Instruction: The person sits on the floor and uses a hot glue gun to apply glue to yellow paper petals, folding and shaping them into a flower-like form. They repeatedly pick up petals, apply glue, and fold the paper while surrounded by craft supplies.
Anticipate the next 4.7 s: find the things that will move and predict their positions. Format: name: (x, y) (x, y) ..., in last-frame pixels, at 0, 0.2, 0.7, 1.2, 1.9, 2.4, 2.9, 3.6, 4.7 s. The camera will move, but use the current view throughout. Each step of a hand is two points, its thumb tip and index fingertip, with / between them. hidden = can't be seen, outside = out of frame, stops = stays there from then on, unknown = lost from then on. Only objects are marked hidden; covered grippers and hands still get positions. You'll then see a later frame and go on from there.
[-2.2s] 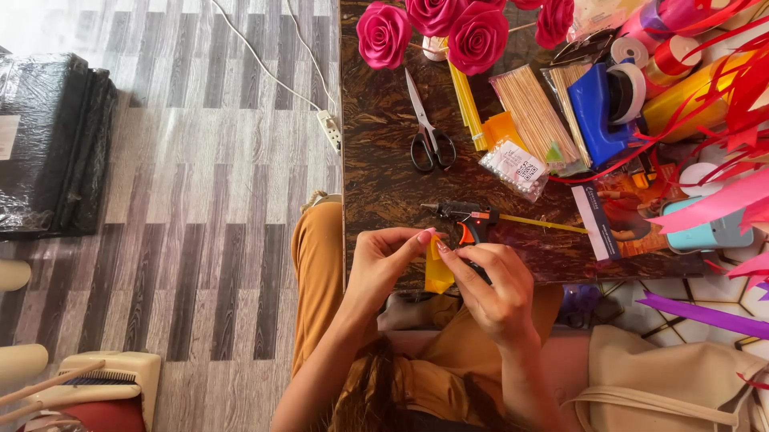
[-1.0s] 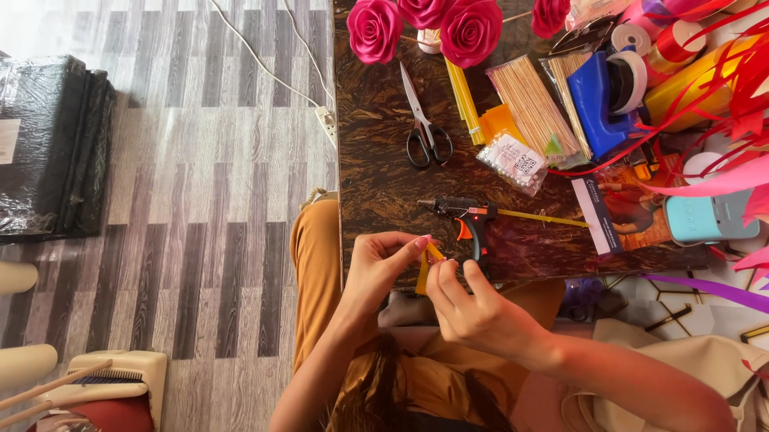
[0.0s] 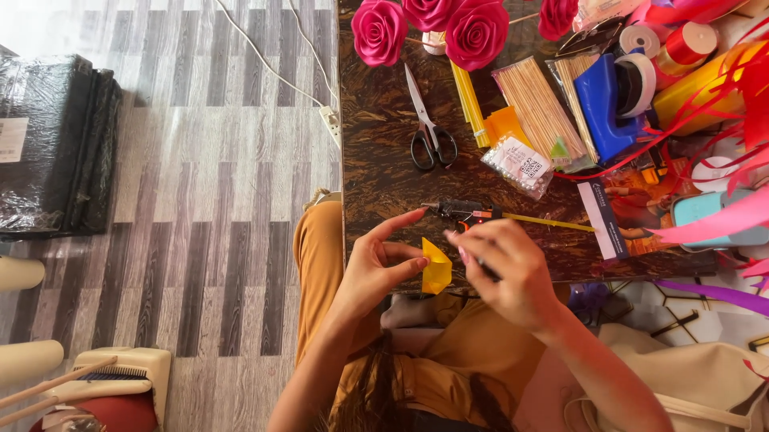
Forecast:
folded yellow petal: (436, 266) (436, 269) (441, 257) (445, 264) (419, 244) (409, 226) (414, 225) (417, 229) (416, 231)
black and orange hot glue gun: (470, 215) (470, 215) (470, 215) (470, 215) (470, 215) (470, 218) (511, 226) (482, 229) (483, 230)
left hand: (428, 265)/(423, 211) (432, 267)/(426, 208) (443, 254)/(439, 241) (450, 258)/(445, 251) (420, 237)/(418, 234) (399, 224)/(402, 214) (407, 229)/(407, 217) (411, 230)/(410, 220) (413, 232)/(412, 223)
right hand: (463, 251)/(451, 237) (438, 261)/(439, 246) (446, 246)/(452, 241) (454, 241)/(456, 239) (493, 208)/(507, 210) (458, 237)/(492, 233) (492, 240)/(507, 239) (478, 242)/(496, 244) (480, 243)/(498, 244)

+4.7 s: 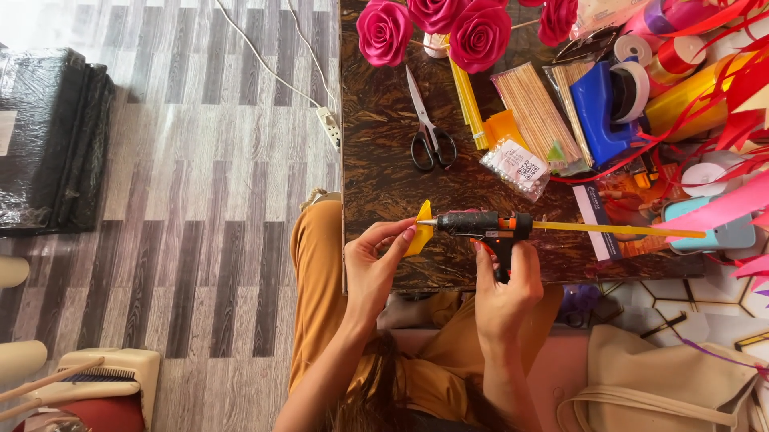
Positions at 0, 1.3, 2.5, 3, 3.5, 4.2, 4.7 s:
folded yellow petal: (421, 229) (422, 236) (440, 259) (447, 263) (446, 264) (444, 269) (442, 273)
black and orange hot glue gun: (485, 229) (488, 212) stops
left hand: (417, 231)/(416, 221) (415, 235)/(415, 223) (437, 248)/(441, 237) (447, 257)/(448, 244) (447, 253)/(447, 243) (445, 252)/(448, 244) (437, 250)/(445, 248)
right hand: (482, 242)/(499, 244) (479, 226)/(513, 223) (448, 245)/(449, 230) (456, 252)/(457, 220) (453, 251)/(452, 236) (455, 258)/(456, 250) (459, 263)/(455, 258)

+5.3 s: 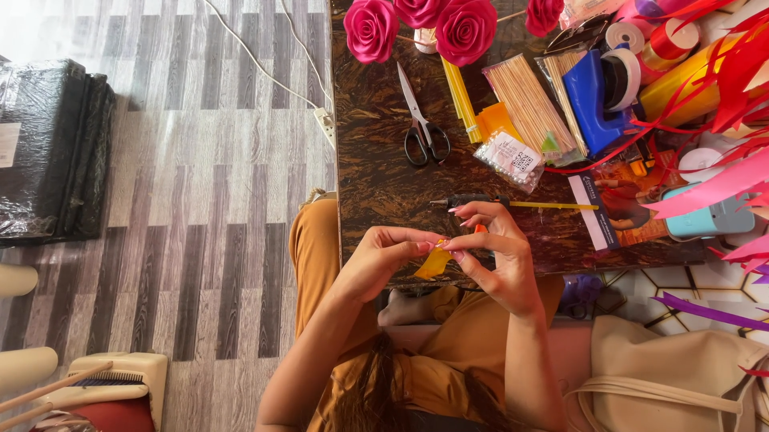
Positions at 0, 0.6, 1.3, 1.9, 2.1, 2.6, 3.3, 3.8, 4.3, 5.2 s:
folded yellow petal: (435, 262) (434, 261) (436, 249) (441, 262) (439, 260) (434, 254) (420, 252) (388, 228) (409, 257) (302, 194)
left hand: (429, 246)/(439, 237) (434, 252)/(438, 230) (429, 242)/(435, 215) (444, 252)/(442, 250) (439, 253)/(439, 250) (435, 247)/(433, 244) (424, 241)/(424, 240) (383, 216)/(387, 220) (411, 246)/(409, 247) (298, 192)/(297, 193)
right hand: (450, 249)/(446, 247) (452, 247)/(445, 244) (450, 236)/(451, 232) (447, 241)/(446, 240) (461, 229)/(458, 231) (477, 229)/(472, 232) (451, 244)/(451, 242) (442, 333)/(439, 322) (410, 260)/(410, 259) (450, 327)/(455, 339)

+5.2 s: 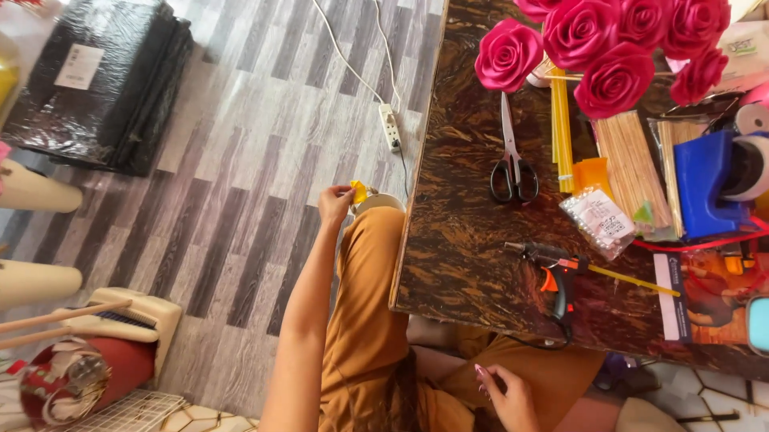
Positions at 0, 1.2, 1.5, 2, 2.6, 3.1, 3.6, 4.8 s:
black and orange hot glue gun: (554, 263) (554, 263) (554, 263) (554, 263) (554, 263) (559, 267) (565, 271) (627, 302)
yellow ribbon strip: hidden hidden hidden hidden (642, 176) (540, 283) (494, 265) (496, 273)
left hand: (355, 189)/(352, 189) (329, 204)/(328, 202) (336, 277)/(340, 273) (333, 279)/(323, 269) (369, 292)/(355, 250) (571, 312)/(583, 267) (516, 269)/(524, 283) (514, 271)/(509, 297)
right hand: (478, 369)/(480, 383) (513, 372)/(513, 364) (587, 392)/(597, 381) (607, 177)/(627, 153) (665, 163)/(670, 157) (567, 275)/(570, 271) (546, 289)/(583, 294) (595, 302)/(608, 315)

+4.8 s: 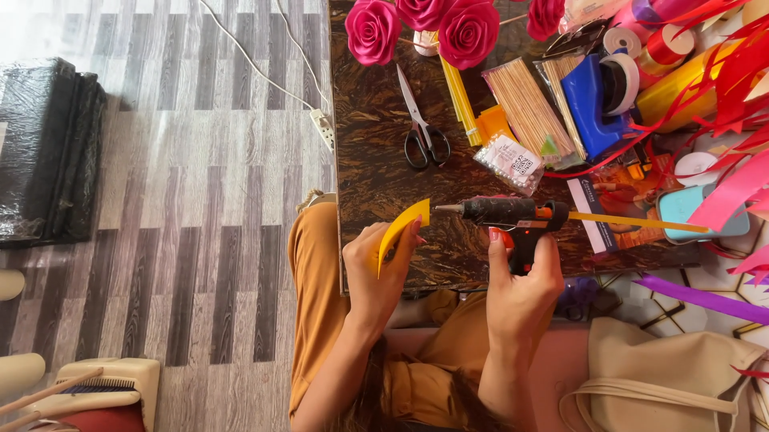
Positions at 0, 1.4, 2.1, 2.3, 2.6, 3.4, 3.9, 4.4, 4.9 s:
black and orange hot glue gun: (514, 220) (507, 217) (475, 208) stops
yellow ribbon strip: (400, 227) (409, 239) (392, 230) (388, 226) (386, 231) (410, 245) (411, 246) (409, 250) (415, 250)
left hand: (415, 221)/(418, 246) (420, 227)/(427, 228) (425, 224)/(432, 238) (415, 223)/(422, 231) (415, 226)/(421, 236) (448, 245)/(438, 232) (442, 238)/(430, 232) (450, 241)/(428, 227) (442, 251)/(443, 260)
right hand: (502, 231)/(515, 239) (492, 226)/(512, 241) (468, 225)/(496, 214) (461, 225)/(494, 217) (489, 217)/(499, 214) (457, 237)/(462, 228) (461, 244)/(458, 236) (459, 247)/(454, 241) (495, 242)/(478, 227)

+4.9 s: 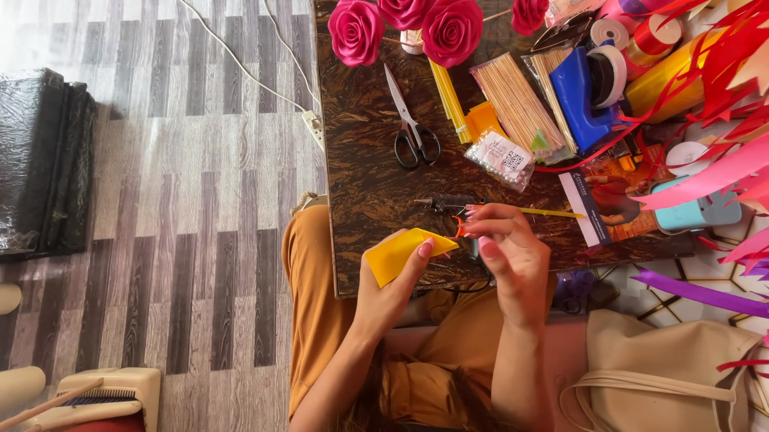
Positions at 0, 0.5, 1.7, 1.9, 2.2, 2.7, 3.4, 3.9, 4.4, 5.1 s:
black and orange hot glue gun: (461, 208) (461, 208) (461, 208) (461, 208) (465, 209) (495, 215) (478, 224) (478, 225) (474, 226) (481, 228)
yellow ribbon strip: (405, 251) (405, 250) (411, 246) (400, 239) (384, 225) (383, 225) (380, 229) stops
left hand: (431, 251)/(434, 259) (461, 231)/(435, 234) (460, 245)/(445, 234) (439, 237)/(431, 235) (403, 215)/(416, 217) (398, 217)/(409, 217) (398, 220)/(403, 225) (400, 221)/(404, 226) (396, 222)/(399, 229) (392, 219)/(392, 237)
right hand: (483, 240)/(467, 226) (442, 242)/(440, 236) (454, 238)/(456, 237) (488, 215)/(492, 204) (450, 235)/(491, 228) (478, 235)/(487, 236) (469, 237)/(481, 249) (471, 238)/(486, 249) (467, 246)/(486, 236) (465, 244)/(492, 227)

